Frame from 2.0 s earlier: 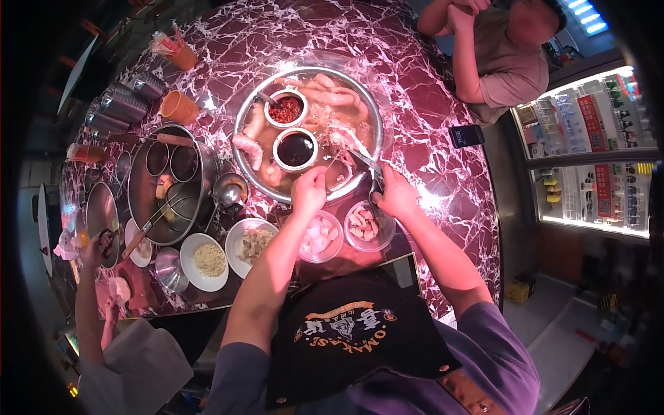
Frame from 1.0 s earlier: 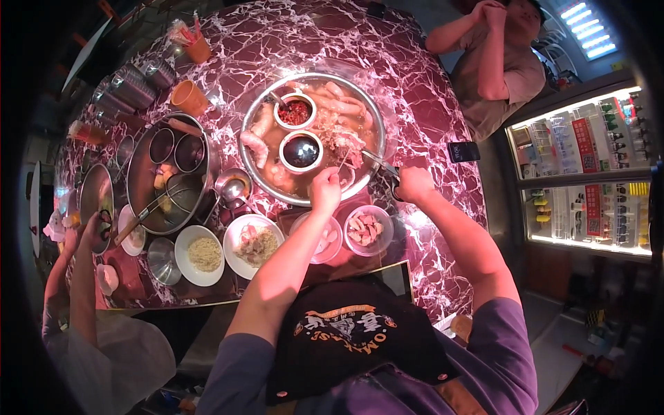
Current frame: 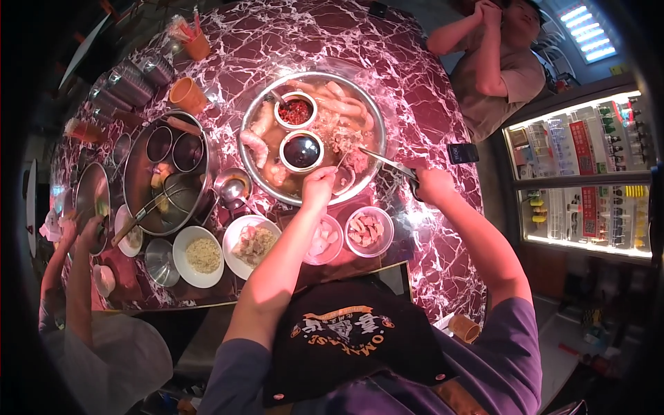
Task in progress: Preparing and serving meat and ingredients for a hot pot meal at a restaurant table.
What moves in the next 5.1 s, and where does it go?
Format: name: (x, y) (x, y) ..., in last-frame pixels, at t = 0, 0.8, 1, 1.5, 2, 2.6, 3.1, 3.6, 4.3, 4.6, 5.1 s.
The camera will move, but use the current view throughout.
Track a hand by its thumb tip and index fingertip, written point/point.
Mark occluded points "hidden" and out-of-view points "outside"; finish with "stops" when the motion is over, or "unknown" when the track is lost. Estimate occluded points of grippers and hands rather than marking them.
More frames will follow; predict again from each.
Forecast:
black-handled kitchen scissors: (399, 168) (402, 166) (387, 166) (384, 168) (324, 234) (285, 288) (276, 289) (293, 275) (289, 277) (304, 278) (293, 274)
thin metal skewer: (341, 161) (336, 160) (340, 164) (325, 164) (269, 221) (264, 284) (257, 287) (248, 285) (252, 278) (248, 279) (259, 277)
large chunk of cooked meat: (349, 141) (350, 148) (350, 145) (349, 151) stops
small pink piece of meat: (357, 162) (352, 160) (355, 164) (347, 165) (275, 187) (253, 253) (248, 252) (251, 259) stops
left hand: (333, 173)/(337, 168) (327, 173)/(331, 167) (331, 175)/(334, 171) (315, 178)/(318, 174) (264, 241)/(267, 231) (260, 303)/(265, 296) (255, 305)/(258, 299) (242, 308)/(247, 301) (246, 291)/(251, 287) (244, 294)/(249, 288) (255, 290)/(259, 283)
right hand: (418, 189)/(424, 178) (416, 189)/(426, 174) (392, 185)/(408, 167) (396, 192)/(408, 176) (327, 261)/(326, 264) (281, 308)/(291, 312) (274, 306)/(283, 310) (292, 299)/(305, 285) (304, 303)/(311, 290) (314, 308)/(329, 293) (304, 298)/(317, 279)

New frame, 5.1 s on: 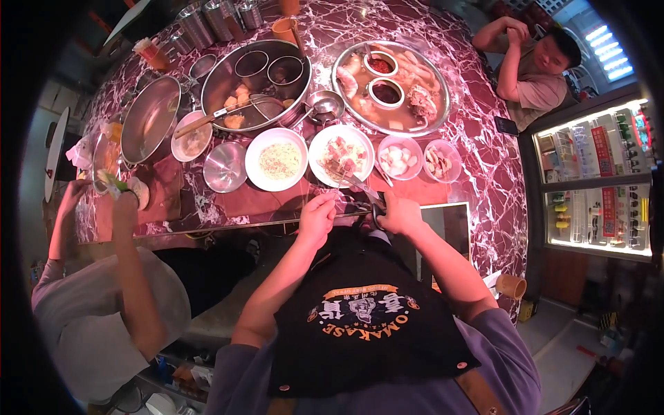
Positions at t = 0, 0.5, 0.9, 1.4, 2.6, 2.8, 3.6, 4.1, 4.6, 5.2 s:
black-handled kitchen scissors: (369, 193) (379, 185) (398, 185) (398, 163) (370, 192) (368, 194) (372, 192) (397, 170) (408, 165) (384, 166)
thin metal skewer: (339, 187) (342, 184) (322, 179) (342, 179) (330, 188) (329, 188) (297, 190) (321, 174) (314, 187) (308, 168)
left hand: (332, 200)/(336, 196) (336, 201)/(341, 197) (318, 195)/(322, 189) (331, 196)/(335, 194) (318, 206)/(321, 201) (316, 205)/(320, 201) (288, 209)/(293, 204) (310, 189)/(311, 184) (302, 202)/(305, 200) (293, 187)/(294, 184)
right hand: (378, 218)/(392, 202) (392, 209)/(403, 196) (405, 213)/(422, 195) (420, 169)/(422, 166) (376, 214)/(383, 203) (372, 217)/(381, 208) (376, 214)/(381, 215) (415, 187)/(422, 179) (430, 188)/(435, 173) (409, 185)/(412, 167)

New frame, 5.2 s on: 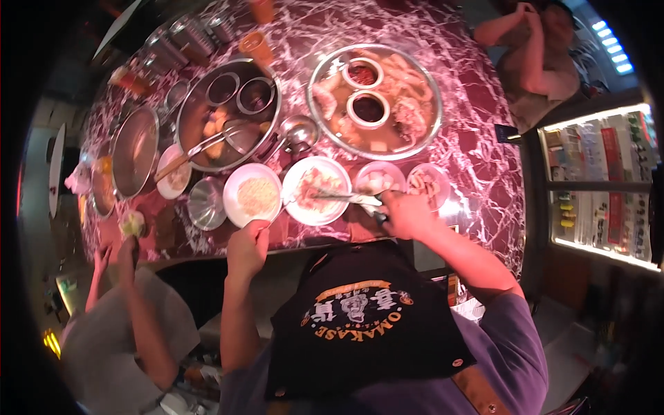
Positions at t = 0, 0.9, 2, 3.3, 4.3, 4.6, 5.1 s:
black-handled kitchen scissors: (361, 199) (438, 126) (440, 124) (274, 229) (286, 218) (292, 216) (297, 216)
thin metal skewer: (280, 211) (389, 116) (397, 111) (244, 234) (248, 230) (250, 230) (246, 225)
small brownish piece of meat: hidden hidden (411, 119) (240, 209) (248, 206) stops
left hand: (266, 233)/(267, 228) (376, 123)/(377, 124) (389, 118)/(389, 118) (245, 251)/(248, 248) (244, 249)/(250, 245) (244, 246)/(251, 242) (241, 241)/(248, 237)
right hand: (387, 220)/(391, 199) (451, 147)/(459, 133) (456, 143)/(460, 134) (273, 248)/(284, 249) (289, 247)/(310, 233) (304, 244)/(315, 231) (311, 246)/(319, 233)

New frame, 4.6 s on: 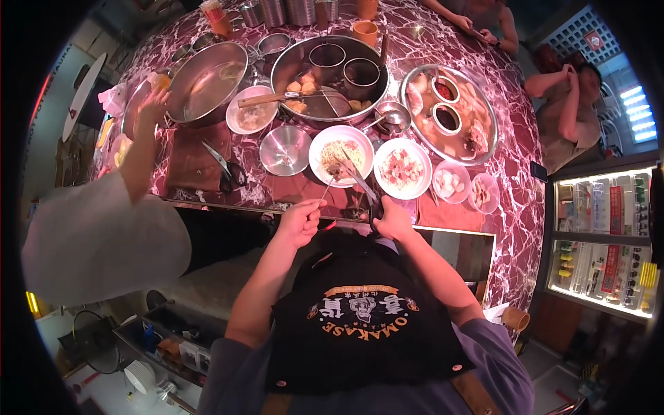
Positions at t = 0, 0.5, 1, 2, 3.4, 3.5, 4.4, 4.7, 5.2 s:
black-handled kitchen scissors: (366, 189) (368, 191) (384, 190) (381, 174) (353, 195) (355, 190) (371, 196) (371, 186) (374, 188)
left hand: (315, 203)/(323, 201) (314, 197)/(322, 196) (313, 193)/(316, 189) (317, 194)/(319, 190) (329, 199)/(331, 195) (331, 201)/(333, 196) (308, 210)/(309, 207) (318, 198)/(319, 195) (325, 199)/(326, 197)
right hand: (372, 219)/(384, 209) (374, 223)/(385, 213) (391, 221)/(410, 199) (399, 198)/(407, 176) (341, 215)/(355, 218) (342, 212)/(351, 218) (366, 207)/(373, 216) (377, 212)/(390, 202) (386, 212)/(395, 200)

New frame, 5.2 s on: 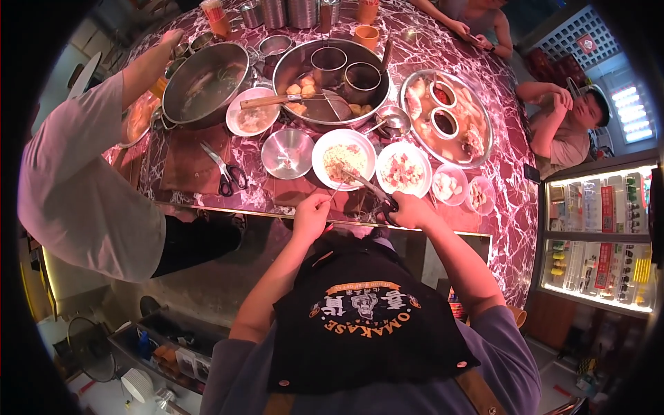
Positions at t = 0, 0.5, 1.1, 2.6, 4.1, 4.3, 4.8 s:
black-handled kitchen scissors: (376, 191) (384, 189) (379, 187) (380, 186) (382, 179) (385, 174) (409, 176)
thin metal skewer: (337, 189) (336, 190) (340, 182) (330, 187) (324, 174) (319, 167) (301, 156)
left hand: (327, 202)/(329, 200) (325, 204)/(325, 201) (330, 200)/(333, 197) (319, 198)/(319, 195) (313, 180)/(316, 185) (308, 173)/(306, 178) (293, 166)/(294, 169)
right hand: (388, 215)/(396, 203) (404, 211)/(407, 201) (397, 209)/(401, 197) (400, 206)/(404, 196) (410, 192)/(410, 183) (407, 186)/(406, 177) (420, 202)/(427, 184)

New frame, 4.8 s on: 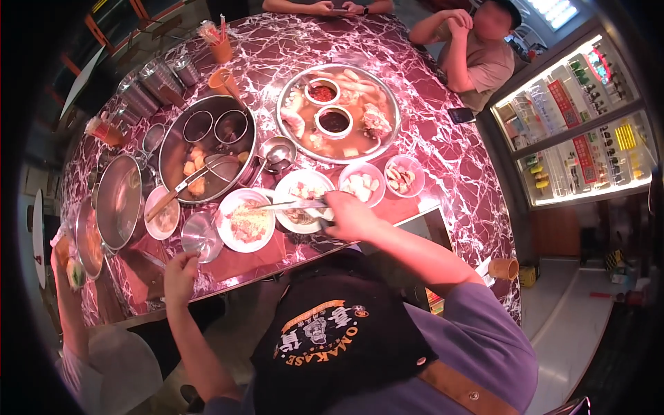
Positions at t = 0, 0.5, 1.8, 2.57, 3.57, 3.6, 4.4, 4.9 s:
black-handled kitchen scissors: (309, 204) (283, 209) (407, 137) (414, 135) (414, 128) (415, 128) (409, 130) (408, 140)
thin metal skewer: (204, 243) (230, 241) (360, 126) (356, 124) (360, 132) (360, 132) (351, 135) (353, 132)
left hand: (202, 255)/(205, 255) (221, 253)/(220, 252) (347, 136)/(346, 135) (344, 135)/(345, 134) (349, 140)/(351, 140) (350, 141)/(352, 140) (343, 147)/(343, 146) (348, 142)/(350, 143)
right hand: (332, 224)/(332, 202) (310, 206)/(305, 198) (423, 153)/(425, 146) (424, 155)/(433, 145) (434, 145)/(433, 130) (436, 146)/(434, 130) (426, 147)/(428, 130) (423, 159)/(427, 146)

